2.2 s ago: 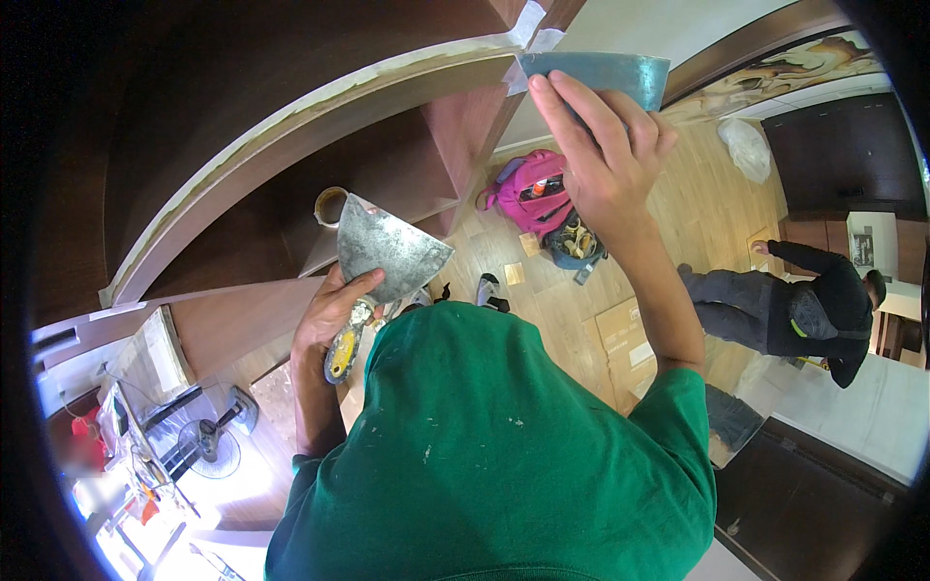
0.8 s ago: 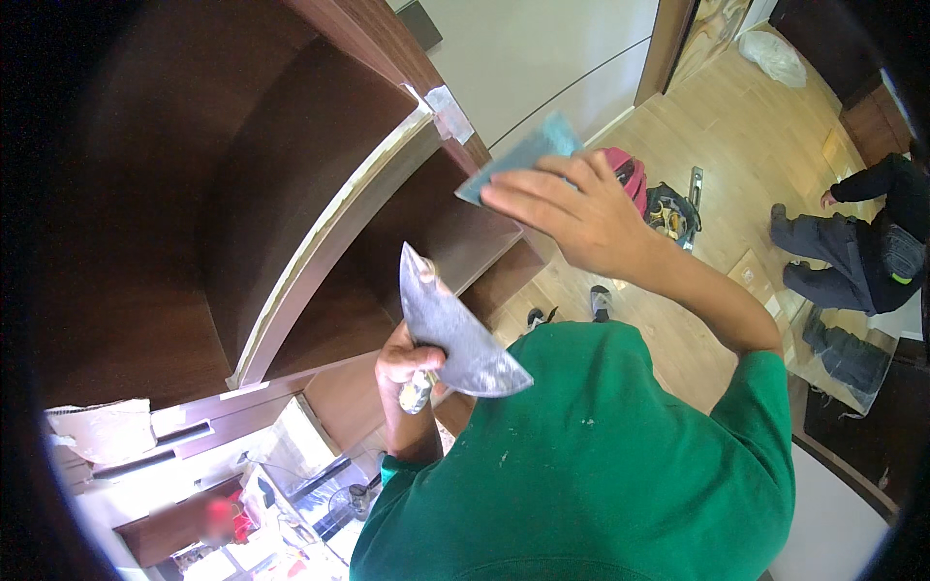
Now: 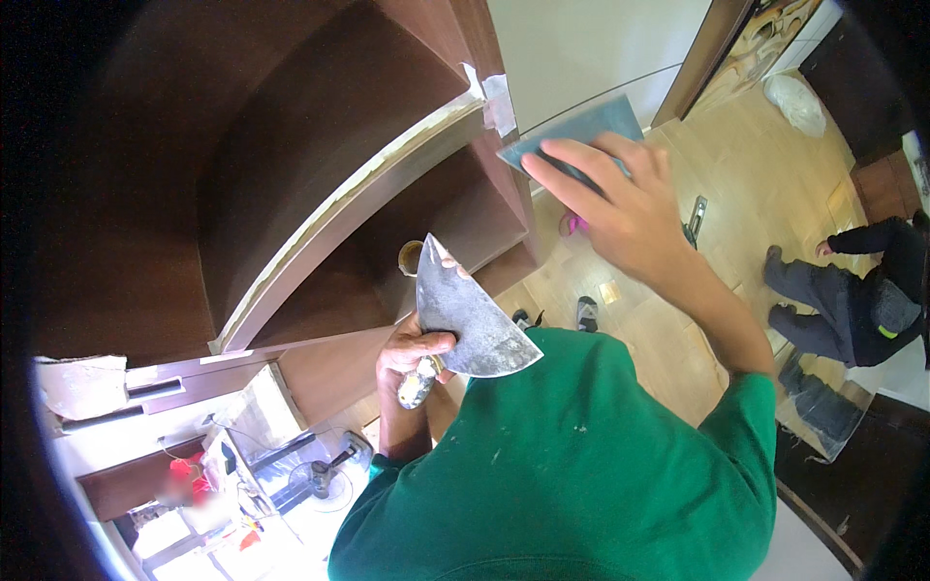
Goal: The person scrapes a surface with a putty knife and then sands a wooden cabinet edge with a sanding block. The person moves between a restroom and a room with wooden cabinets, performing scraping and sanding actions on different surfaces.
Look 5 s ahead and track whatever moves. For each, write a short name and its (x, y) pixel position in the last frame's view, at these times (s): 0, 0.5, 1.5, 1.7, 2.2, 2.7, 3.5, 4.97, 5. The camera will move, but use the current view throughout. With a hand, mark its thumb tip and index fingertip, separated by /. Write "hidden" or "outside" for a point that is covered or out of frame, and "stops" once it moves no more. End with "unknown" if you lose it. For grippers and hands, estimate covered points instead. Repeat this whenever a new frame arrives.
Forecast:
wide putty knife with yellow handle: (459, 322) (473, 346) (437, 310) (433, 302) (436, 303) (433, 303) (431, 311) (421, 350) (417, 352)
blue-gray steel scraper blade: (578, 145) (564, 259) (468, 149) (460, 145) (446, 148) (448, 148) (440, 148) (429, 316) (433, 316)
left hand: (442, 342)/(464, 311) (465, 361)/(482, 338) (428, 314)/(443, 303) (427, 308)/(439, 301) (430, 308)/(439, 304) (429, 308)/(436, 302) (425, 316)/(437, 307) (401, 355)/(439, 338) (400, 356)/(438, 339)
right hand: (574, 197)/(536, 164) (578, 318)/(537, 306) (495, 175)/(457, 133) (483, 171)/(448, 127) (476, 200)/(435, 136) (472, 199)/(438, 137) (456, 170)/(438, 135) (448, 360)/(402, 345) (455, 358)/(409, 343)

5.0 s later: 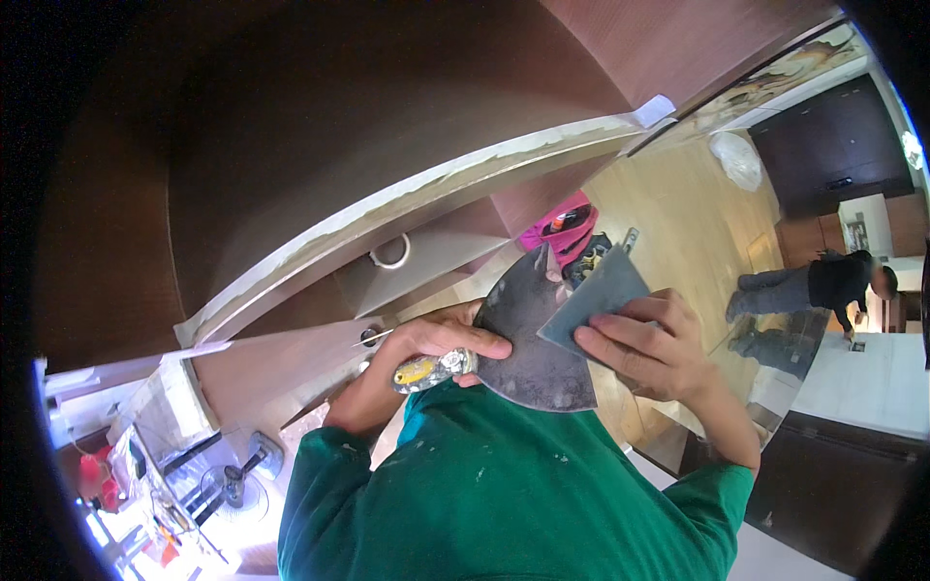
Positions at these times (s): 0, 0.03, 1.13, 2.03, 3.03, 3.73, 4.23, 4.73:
wide putty knife with yellow handle: (511, 346) (508, 349) (471, 304) (458, 307) (449, 302) (465, 324) (504, 360) (506, 355)
blue-gray steel scraper blade: (600, 302) (600, 303) (705, 191) (665, 151) (668, 134) (662, 227) (604, 298) (610, 280)
left hand: (501, 352)/(519, 332) (502, 353)/(519, 333) (468, 311)/(474, 292) (453, 313)/(463, 299) (439, 307)/(452, 297) (453, 331)/(470, 311) (491, 372)/(502, 344) (516, 376)/(509, 344)
right hand: (601, 354)/(571, 335) (608, 352)/(577, 333) (721, 225)/(702, 179) (674, 180)/(663, 134) (692, 152)/(664, 108) (680, 261)/(629, 206) (620, 345)/(581, 324) (632, 319)/(597, 309)

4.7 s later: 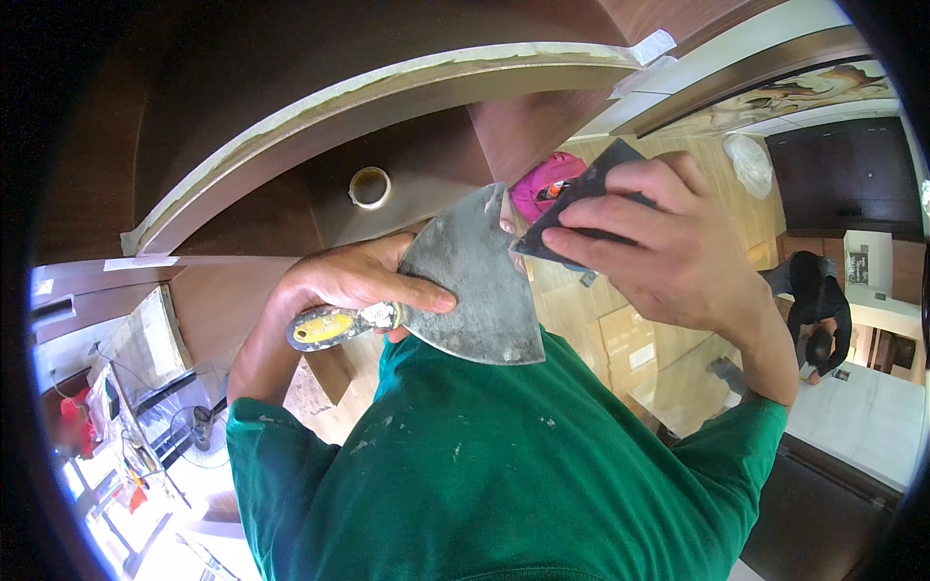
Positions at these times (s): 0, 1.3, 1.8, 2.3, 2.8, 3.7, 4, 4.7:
wide putty knife with yellow handle: (458, 288) (393, 264) (388, 265) (386, 267) (389, 270) (382, 279) (378, 284) (385, 281)
blue-gray steel scraper blade: (586, 208) (420, 81) (419, 93) (391, 112) (417, 96) (357, 120) (348, 149) (428, 94)
left hand: (462, 310)/(467, 279) (387, 269)/(398, 256) (383, 270)/(394, 260) (383, 273)/(391, 262) (383, 278)/(395, 265) (376, 286)/(389, 270) (371, 291)/(384, 274) (381, 288)/(392, 273)
right hand: (609, 261)/(565, 240) (496, 130)/(393, 66) (453, 154)/(372, 107) (416, 169)/(352, 118) (486, 146)/(393, 88) (422, 173)/(352, 107) (415, 196)/(331, 133) (474, 168)/(395, 103)

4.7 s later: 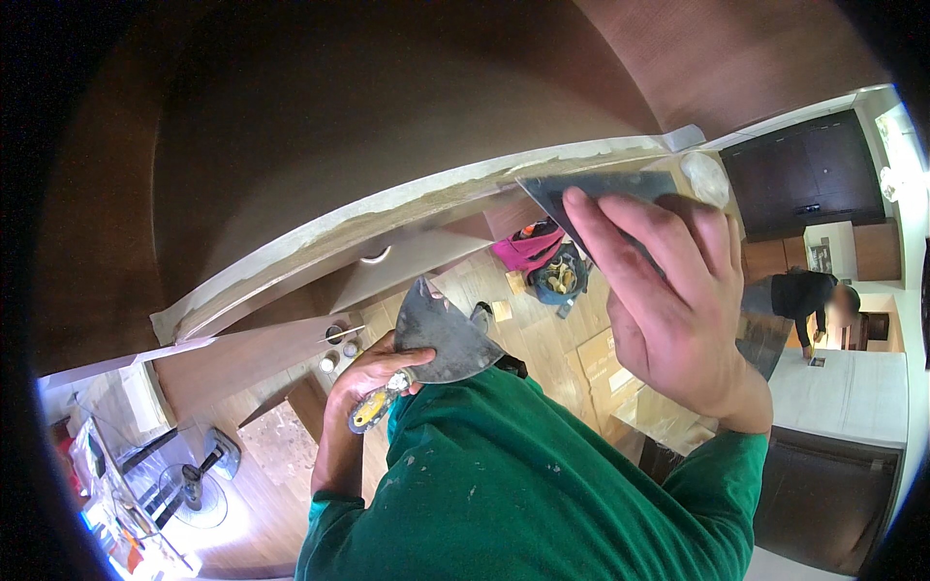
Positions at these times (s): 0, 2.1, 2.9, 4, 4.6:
wide putty knife with yellow handle: (430, 346) (532, 317) (665, 436) (335, 515) (332, 489)
blue-gray steel scraper blade: (596, 199) (687, 294) (688, 411) (479, 465) (467, 432)
left hand: (433, 355)/(432, 336) (542, 335)/(529, 309) (687, 426)/(656, 445) (323, 545)/(335, 491) (328, 511)/(327, 495)
right hand: (627, 272)/(574, 205) (695, 321)/(694, 293) (702, 396)/(688, 385) (505, 488)/(450, 492) (496, 479)/(439, 474)

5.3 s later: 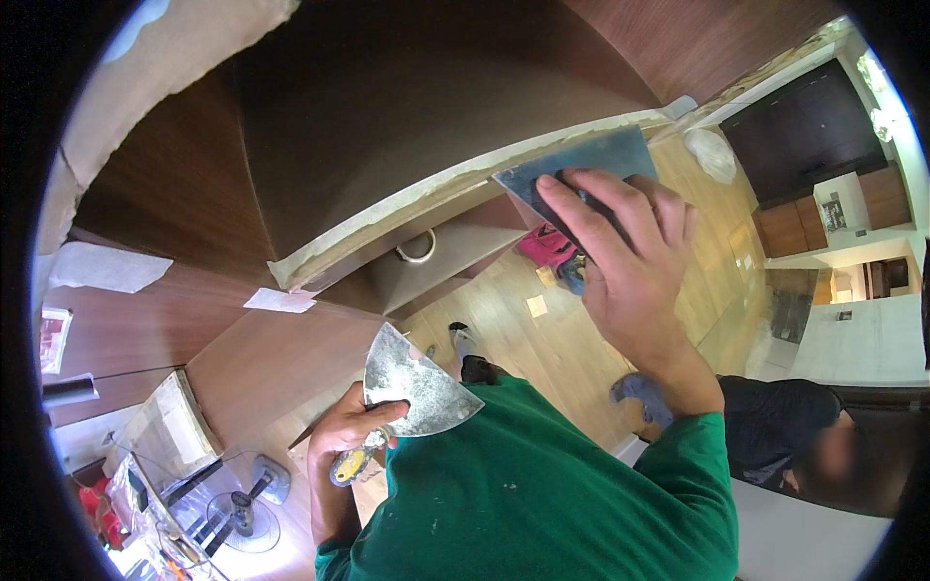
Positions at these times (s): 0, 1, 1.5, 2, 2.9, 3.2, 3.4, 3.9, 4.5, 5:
wide putty knife with yellow handle: (407, 395) (420, 399) (438, 390) (463, 378) (475, 381) (479, 375) (481, 371) (492, 368) (495, 368) (507, 373)
blue-gray steel scraper blade: (578, 171) (616, 175) (706, 162) (670, 138) (701, 155) (707, 146) (703, 143) (708, 137) (711, 135) (697, 183)
left hand: (406, 408)/(409, 398) (422, 414)/(424, 401) (441, 400)/(442, 392) (464, 387)/(465, 378) (475, 391)/(476, 382) (479, 386)/(479, 377) (481, 382)/(482, 372) (494, 378)/(495, 368) (498, 377)/(496, 366) (502, 384)/(508, 360)
right hand: (589, 236)/(549, 185) (634, 228)/(594, 178) (731, 209)/(706, 156) (693, 187)/(663, 141) (710, 189)/(691, 144) (715, 180)/(697, 138) (717, 177)/(699, 136) (728, 174)/(713, 135) (732, 166)/(717, 132) (725, 238)/(703, 200)

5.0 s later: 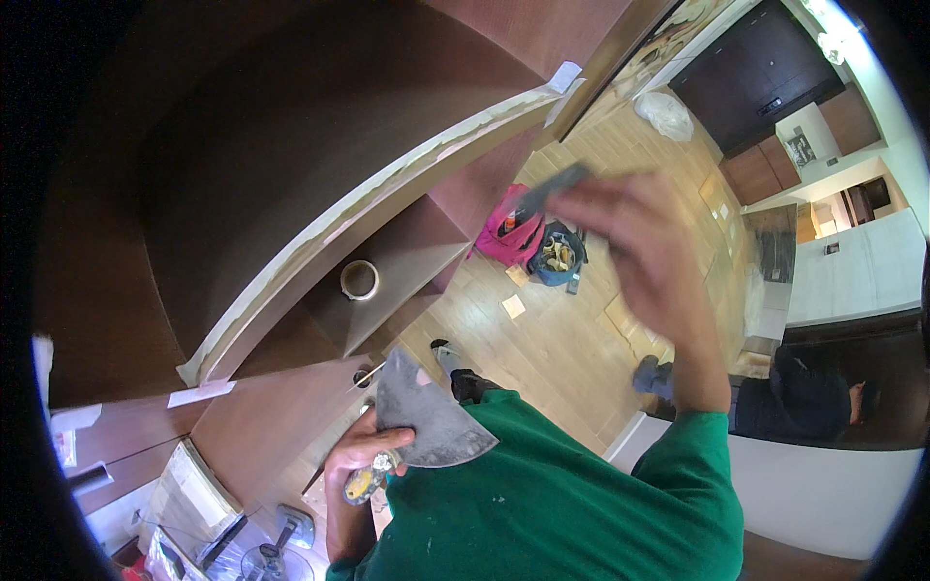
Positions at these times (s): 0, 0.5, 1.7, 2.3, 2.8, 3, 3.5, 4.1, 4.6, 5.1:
wide putty knife with yellow handle: (418, 423) (414, 443) (370, 444) (358, 455) (361, 464) (356, 478) (413, 469) (464, 431) (453, 430) (420, 446)
blue-gray steel scraper blade: (552, 189) (553, 242) (481, 160) (358, 250) (313, 431) (307, 492) (494, 384) (644, 143) (621, 126) (578, 148)
left hand: (410, 437)/(423, 407) (394, 458)/(424, 405) (364, 455)/(374, 435) (352, 466)/(361, 441) (354, 475)/(362, 448) (345, 494)/(362, 457) (403, 491)/(418, 437) (459, 463)/(451, 393) (452, 460)/(446, 401) (419, 467)/(411, 420)
right hand: (611, 245)/(558, 211) (581, 283)/(521, 256) (506, 169)/(467, 143) (398, 267)/(347, 237) (327, 386)/(264, 361) (368, 533)/(299, 529) (527, 436)/(477, 442) (660, 134)/(642, 128) (632, 116)/(619, 113) (593, 140)/(574, 134)

